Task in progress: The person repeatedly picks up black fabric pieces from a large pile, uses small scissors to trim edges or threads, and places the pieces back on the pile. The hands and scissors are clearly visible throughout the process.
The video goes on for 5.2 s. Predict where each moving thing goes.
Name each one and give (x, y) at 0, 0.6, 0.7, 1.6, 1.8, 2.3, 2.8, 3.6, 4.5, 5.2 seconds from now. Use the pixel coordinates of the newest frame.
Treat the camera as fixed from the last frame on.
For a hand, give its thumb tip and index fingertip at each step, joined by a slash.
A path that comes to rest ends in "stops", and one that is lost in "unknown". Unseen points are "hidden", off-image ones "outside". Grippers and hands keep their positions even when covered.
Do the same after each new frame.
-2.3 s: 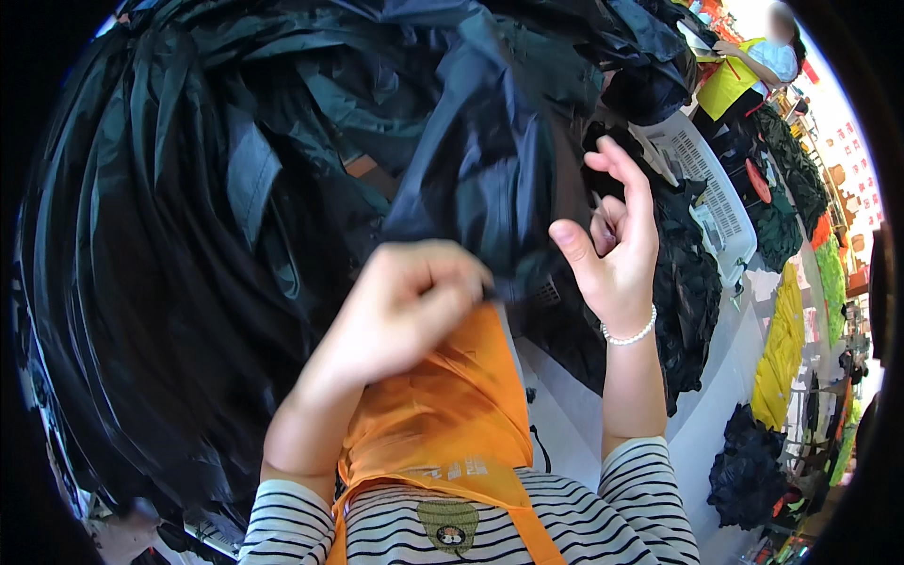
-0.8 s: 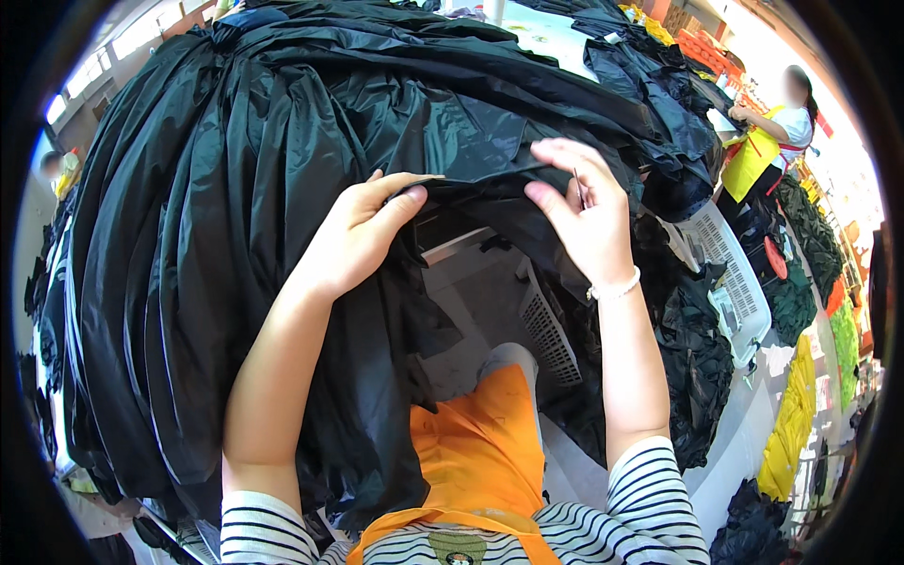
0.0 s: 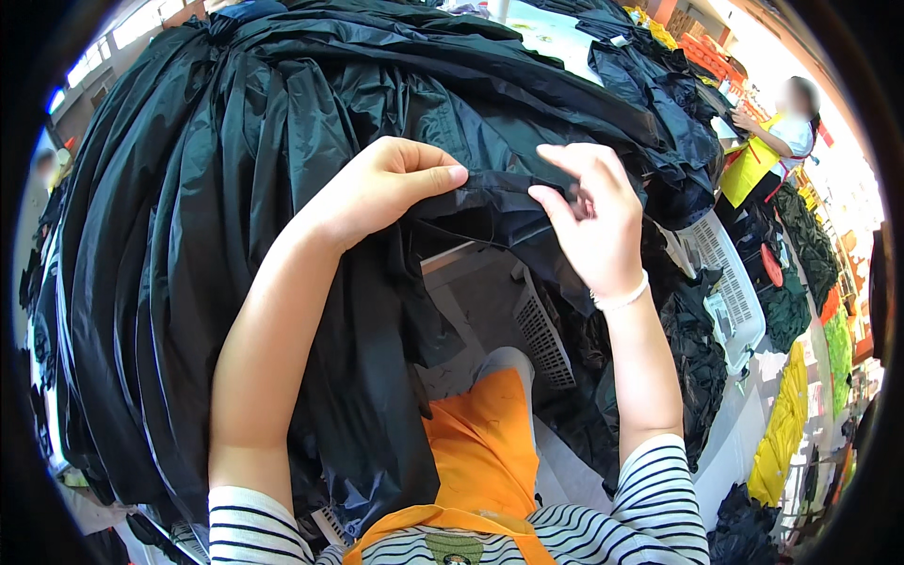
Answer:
small thread snips: (582, 202) (522, 178) (519, 176) (491, 188) (490, 188) (567, 206) (544, 271) (560, 280) (625, 277) (582, 320)
black fabric garment: (473, 177) (441, 157) (443, 151) (447, 143) (450, 145) (474, 161) (471, 176) (452, 218) (489, 189) (485, 227)
left hand: (464, 177)/(462, 188) (469, 189)/(474, 185) (466, 187)/(468, 186) (454, 157)/(458, 158) (454, 159)/(456, 161) (496, 301)/(487, 298) (465, 255)/(462, 240) (406, 297)/(401, 278) (455, 295)/(485, 239) (438, 261)/(438, 244)
right hand: (538, 194)/(535, 172) (482, 178)/(488, 171) (476, 174)/(489, 159) (475, 193)/(479, 184) (476, 195)/(478, 187) (534, 212)/(540, 188) (533, 233)/(528, 225) (536, 259)/(546, 259) (596, 262)/(597, 253) (540, 329)/(566, 252)

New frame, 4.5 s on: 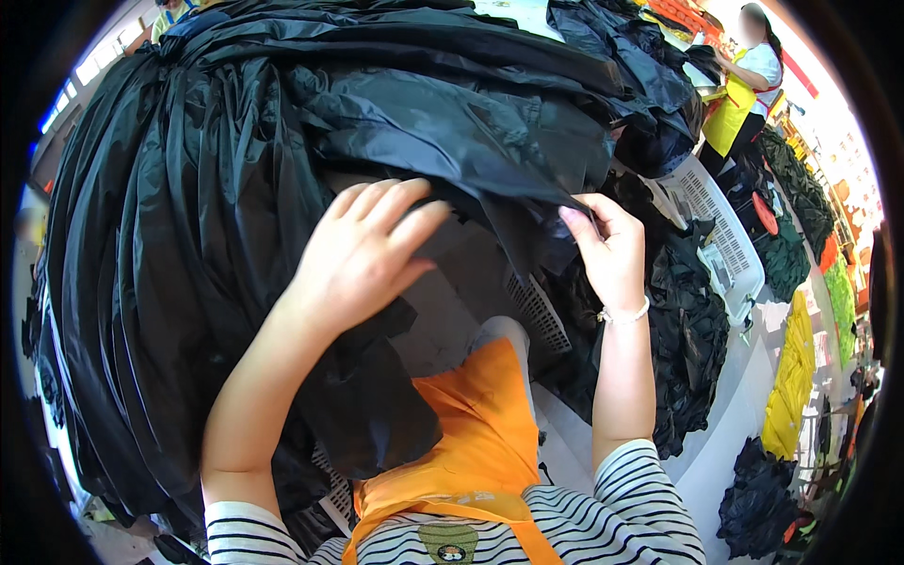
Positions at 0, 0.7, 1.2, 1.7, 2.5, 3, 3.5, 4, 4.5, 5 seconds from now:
small thread snips: (596, 226) (546, 274) (566, 250) (556, 236) (517, 277) (496, 292) (510, 269) (525, 292) (510, 254) (504, 256)
black fabric garment: (438, 153) (428, 188) (440, 202) (422, 212) (415, 200) (404, 190) stops
left hand: (413, 265)/(431, 201) (383, 231)/(381, 213) (428, 296)/(418, 212) (434, 236)/(447, 243) (434, 227)/(439, 235) (434, 238)/(441, 237) (460, 267)/(461, 256) (457, 246)/(454, 240) (469, 246)/(463, 242) (474, 249)/(470, 245)
right hand: (562, 213)/(563, 204) (502, 289)/(519, 203) (532, 236)/(524, 222) (504, 242)/(506, 208) (494, 267)/(493, 254) (477, 279)/(482, 270) (484, 267)/(488, 250) (511, 300)/(528, 269) (507, 273)/(520, 250) (506, 270)/(516, 258)

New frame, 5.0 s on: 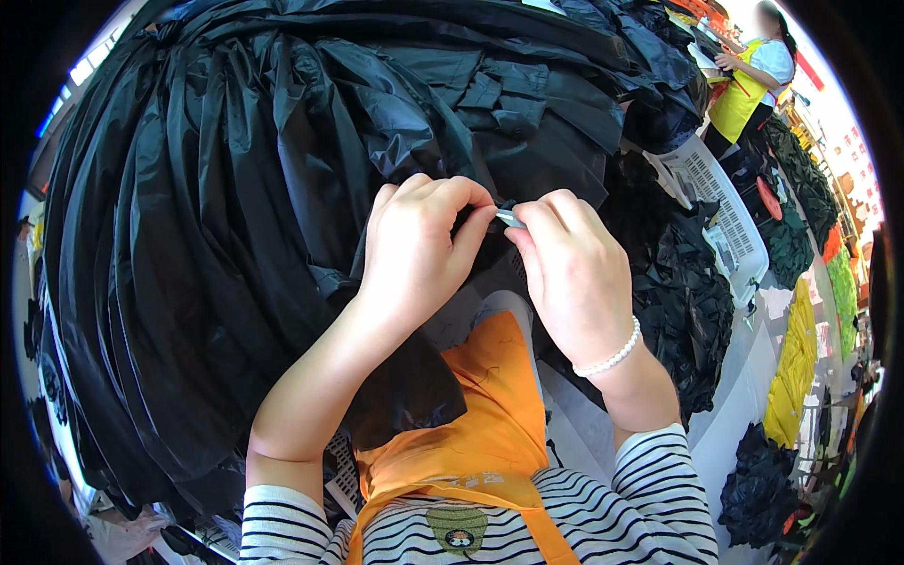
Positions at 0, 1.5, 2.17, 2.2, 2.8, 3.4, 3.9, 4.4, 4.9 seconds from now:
small thread snips: (513, 219) (504, 211) (486, 211) (486, 209) (571, 242) (558, 277) (608, 286) (551, 267) (511, 264)
black fabric garment: (417, 155) (425, 143) (419, 141) (419, 141) (471, 177) (489, 173) (459, 175) (473, 187) (429, 193)
left hand: (482, 213)/(478, 209) (463, 191)/(457, 191) (465, 193)/(461, 192) (465, 193)/(460, 191) (487, 314)/(501, 311) (478, 265)/(495, 240) (447, 244)/(473, 232) (455, 271)/(463, 269) (436, 272)/(428, 277)
right hand: (516, 234)/(525, 221) (504, 228)/(511, 204) (490, 226)/(497, 210) (491, 226)/(498, 210) (541, 223)/(545, 213) (521, 253)/(531, 253) (560, 260)/(568, 256) (494, 265)/(501, 253) (484, 283)/(492, 248)

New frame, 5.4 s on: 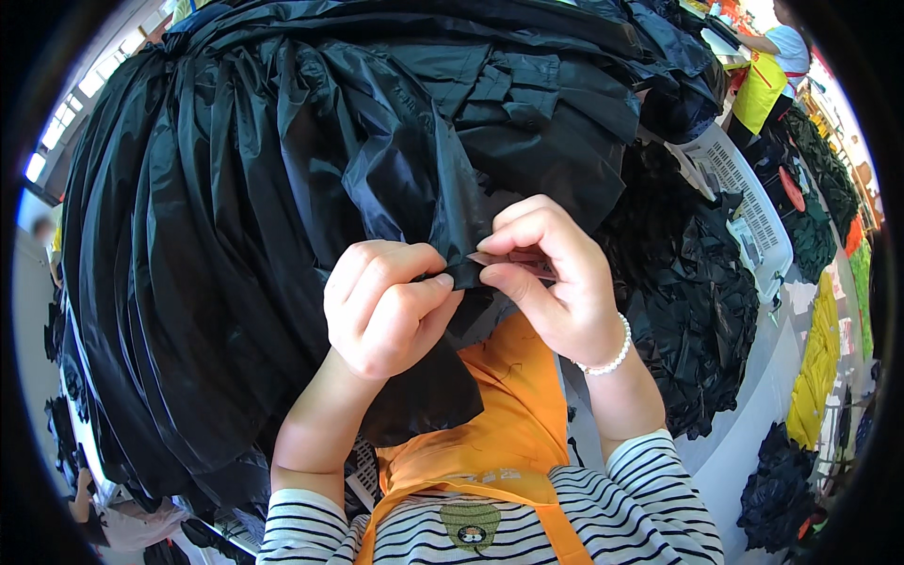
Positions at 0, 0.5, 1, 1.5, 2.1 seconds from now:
small thread snips: (508, 261) (500, 198) (490, 144) (482, 101) hidden
black fabric garment: (412, 191) (334, 251) (271, 198) (247, 217) (247, 217)
black fabric garment: hidden hidden (401, 89) (409, 87) (421, 179)
left hand: (451, 276)/(442, 281) (270, 419)/(241, 418) (382, 205)/(368, 194) (394, 217)/(339, 191) (392, 262)/(405, 232)
right hand: (483, 273)/(495, 247) (410, 233)/(404, 147) (404, 250)/(395, 224) (455, 88)/(479, 98) (434, 335)/(454, 319)

